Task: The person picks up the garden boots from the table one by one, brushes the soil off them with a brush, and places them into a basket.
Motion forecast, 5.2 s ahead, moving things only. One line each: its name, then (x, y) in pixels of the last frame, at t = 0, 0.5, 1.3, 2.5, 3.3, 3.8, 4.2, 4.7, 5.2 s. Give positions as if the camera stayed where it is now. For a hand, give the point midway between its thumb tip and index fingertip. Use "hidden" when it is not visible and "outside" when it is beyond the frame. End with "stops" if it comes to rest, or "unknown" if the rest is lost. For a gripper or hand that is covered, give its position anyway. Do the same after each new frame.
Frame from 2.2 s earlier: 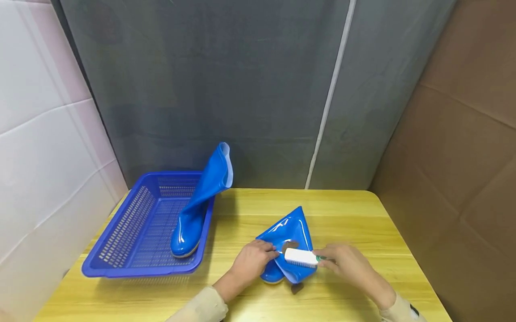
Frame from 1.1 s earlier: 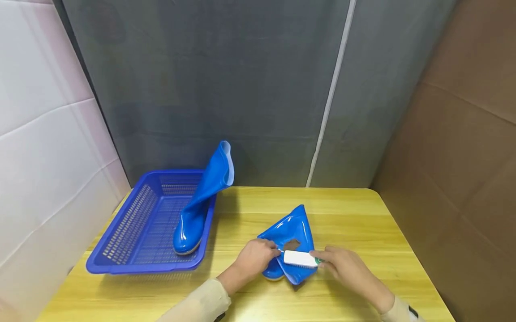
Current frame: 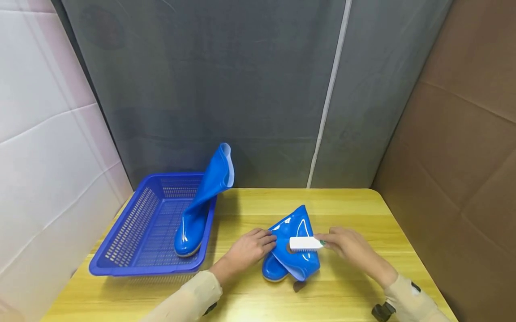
white scrubbing brush with green handle: (311, 243) (313, 236) (308, 241) (304, 218) (307, 220) (302, 233) (306, 245) (311, 224) (306, 238)
left hand: (262, 244) (262, 242) (262, 236) (263, 231) (264, 230) (265, 235) stops
right hand: (308, 240) (310, 235) (306, 237) (300, 219) (303, 221) (298, 230) (302, 241) (306, 223) (299, 234)

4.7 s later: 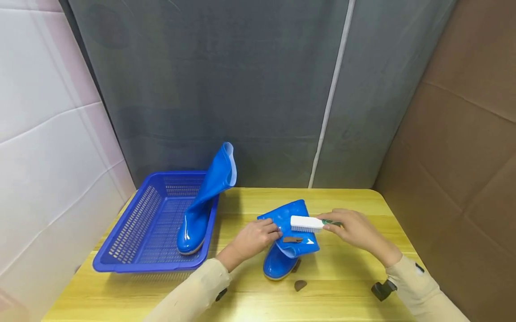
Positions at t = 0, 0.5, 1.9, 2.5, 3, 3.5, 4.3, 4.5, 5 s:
blue rubber boot: (288, 240) (288, 239) (289, 240) (291, 239) (289, 238) (290, 238) (301, 231) stops
white scrubbing brush with green handle: (313, 224) (307, 238) (311, 231) (301, 255) (307, 246) (320, 230) (338, 216) (339, 216) (341, 210)
elongated brown piece of soil: (293, 240) (292, 249) (291, 243) (278, 264) (266, 284) stops
left hand: (269, 235) (270, 234) (273, 234) (273, 239) (272, 236) (269, 228) (280, 199) (287, 213) (291, 224)
right hand: (308, 223) (300, 234) (305, 228) (292, 253) (302, 245) (315, 229) (329, 217) (331, 216) (334, 212)

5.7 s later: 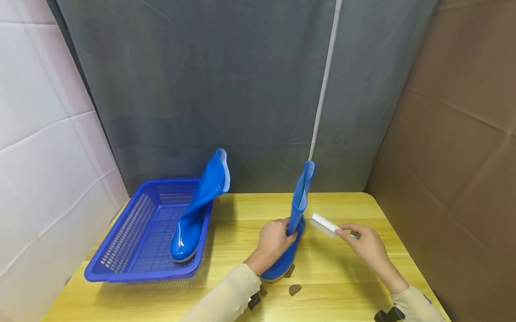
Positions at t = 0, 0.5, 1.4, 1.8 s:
blue rubber boot: (294, 229) (300, 227) (282, 211) hidden
left hand: (283, 229) (282, 230) (266, 210) unknown

